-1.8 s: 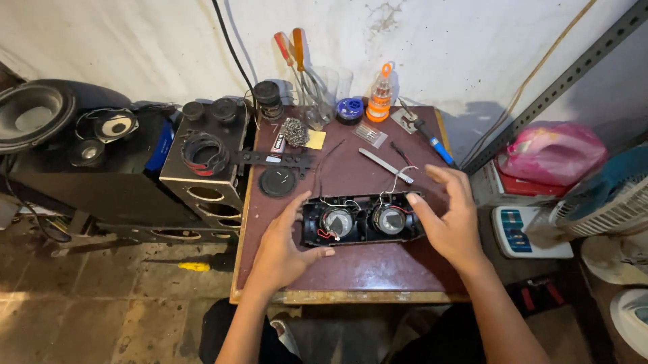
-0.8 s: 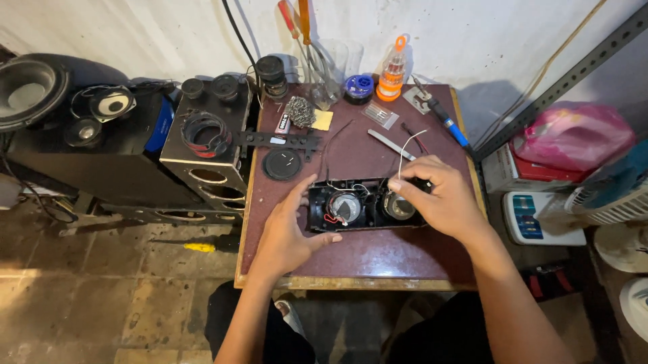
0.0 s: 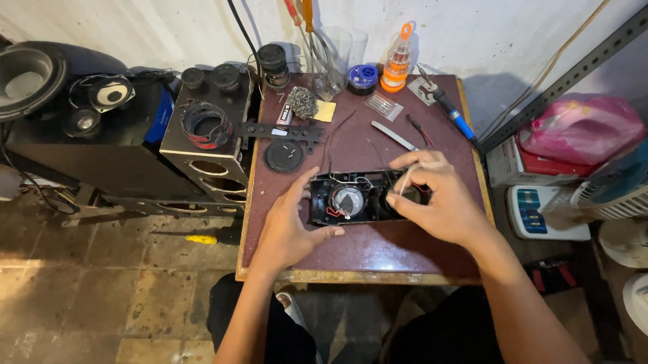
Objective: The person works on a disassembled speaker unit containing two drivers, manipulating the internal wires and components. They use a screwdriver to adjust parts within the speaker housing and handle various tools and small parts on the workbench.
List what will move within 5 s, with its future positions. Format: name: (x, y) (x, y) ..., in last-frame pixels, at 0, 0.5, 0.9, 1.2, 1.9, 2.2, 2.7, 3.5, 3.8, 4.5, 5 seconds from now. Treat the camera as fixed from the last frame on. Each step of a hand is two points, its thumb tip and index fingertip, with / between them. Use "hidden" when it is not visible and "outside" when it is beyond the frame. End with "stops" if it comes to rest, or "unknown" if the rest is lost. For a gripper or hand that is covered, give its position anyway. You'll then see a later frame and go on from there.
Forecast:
left hand: (342, 236)/(316, 166) (340, 235)/(313, 164) (341, 233)/(315, 172) (343, 232)/(315, 169) (347, 240)/(293, 161) (382, 199)/(378, 171) (385, 202)/(384, 197) (390, 240)/(405, 231) (408, 213)/(416, 208) (382, 257)/(392, 253) (385, 252)/(392, 248)
right hand: (392, 199)/(406, 201) (417, 210)/(412, 205) (433, 210)/(427, 206) (446, 176)/(448, 164) (398, 222)/(416, 164) (397, 223)/(419, 166) (398, 224)/(418, 164) (401, 222)/(420, 165) (411, 214)/(420, 165) (408, 206)/(418, 189) (400, 215)/(397, 209)

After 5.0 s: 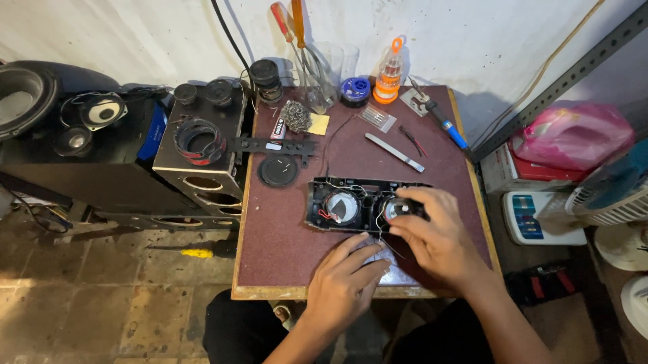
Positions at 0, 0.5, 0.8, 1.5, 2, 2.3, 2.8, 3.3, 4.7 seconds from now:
thin black and white wire: (327, 164) (327, 164) (327, 164) (327, 164) (327, 164) (327, 164) (327, 164) (295, 197) (406, 206)
left hand: (381, 266)/(388, 262) (378, 276)/(386, 272) (341, 271)/(341, 257) (316, 226)/(319, 234) (320, 232)/(311, 223) (310, 228)/(315, 218) (308, 230)/(314, 224) stops
right hand: (394, 228)/(392, 222) (407, 236)/(401, 233) (405, 236)/(404, 230) (405, 236)/(404, 230) (405, 236)/(403, 228) (420, 234)/(414, 226) (345, 209)/(347, 196) (342, 211)/(337, 204) (448, 196)/(446, 198)

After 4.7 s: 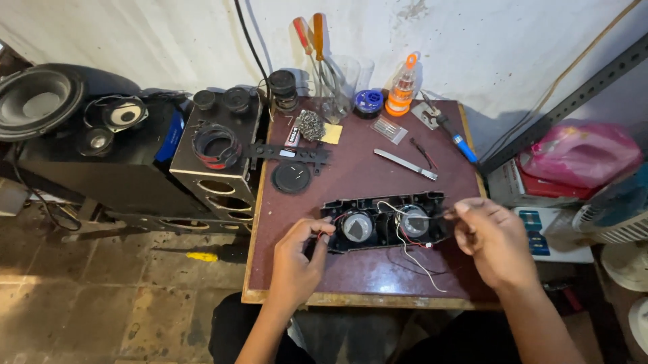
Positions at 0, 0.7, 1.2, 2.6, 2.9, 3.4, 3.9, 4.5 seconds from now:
thin black and white wire: (420, 215) (457, 188) (457, 193) (459, 190) (457, 191) (458, 189) stops
left hand: (325, 236)/(333, 230) (325, 238)/(335, 231) (326, 238)/(334, 231) (381, 243)/(347, 187) (381, 241)/(344, 184) (381, 239)/(343, 184) (380, 233)/(341, 177) (381, 215)/(377, 200)
right hand: (460, 207)/(459, 209) (378, 220)/(383, 201) (391, 214)/(390, 211) (389, 218)/(390, 212) (386, 213)/(389, 212) (385, 211)/(385, 211) (383, 217)/(384, 217) (393, 196)/(387, 203)

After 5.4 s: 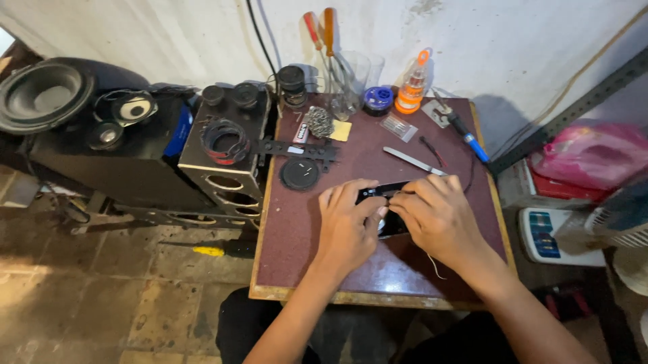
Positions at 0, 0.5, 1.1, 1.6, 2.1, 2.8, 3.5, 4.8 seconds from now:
thin black and white wire: (469, 184) (458, 187) (474, 191) (474, 194) (490, 186) (490, 186) (490, 186) (420, 151)
left hand: (384, 209)/(384, 205) (384, 209)/(382, 206) (384, 210)/(384, 207) (383, 204)/(384, 208) (385, 210)/(386, 209) (400, 228)/(375, 180) (394, 234)/(372, 177) (401, 249)/(381, 176)
right hand: (393, 205)/(396, 203) (393, 200)/(392, 202) (393, 201)/(391, 198) (390, 197)/(388, 198) (397, 179)/(397, 173) (281, 218)/(282, 227) (382, 190)/(393, 186) (431, 142)/(424, 140)

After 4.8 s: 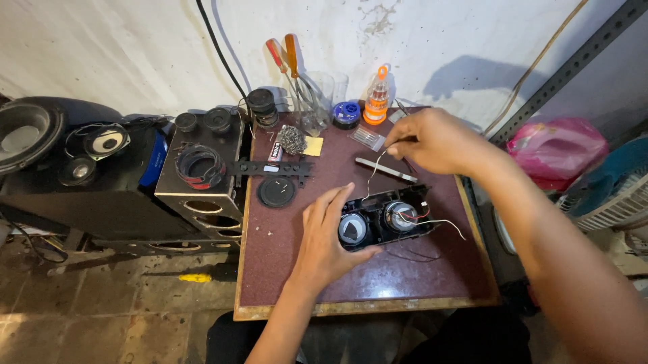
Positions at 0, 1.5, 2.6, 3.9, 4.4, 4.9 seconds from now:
thin black and white wire: (383, 160) (358, 187) (350, 185) (378, 179) stops
left hand: (378, 254)/(351, 186) (375, 252)/(341, 181) (341, 210)/(342, 213) (326, 209)/(338, 198) (341, 211)/(355, 202) (335, 209)/(349, 203)
right hand: (394, 150)/(388, 148) (358, 187)/(359, 188) (366, 213)/(364, 209) (395, 254)/(378, 196) (390, 233)/(394, 186) (353, 245)/(371, 218)

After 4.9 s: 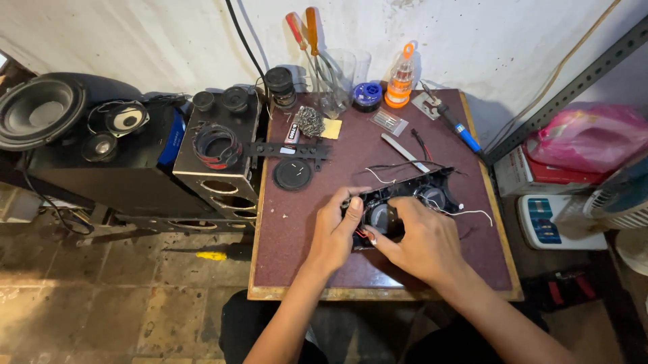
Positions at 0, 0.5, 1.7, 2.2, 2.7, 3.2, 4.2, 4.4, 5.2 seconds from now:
left hand: (353, 193)/(368, 188) (361, 198)/(373, 191) (352, 183)/(367, 185) (351, 182)/(367, 183) (344, 185)/(362, 188) (331, 185)/(354, 187) (344, 191)/(362, 189) (344, 189)/(364, 190) (363, 207)/(361, 193)
right hand: (370, 231)/(390, 204) (371, 226)/(394, 208) (378, 229)/(386, 201) (396, 219)/(388, 205) (424, 237)/(425, 247) (431, 225)/(431, 255) (438, 223)/(424, 215) (439, 221)/(424, 219) (438, 222)/(423, 222)

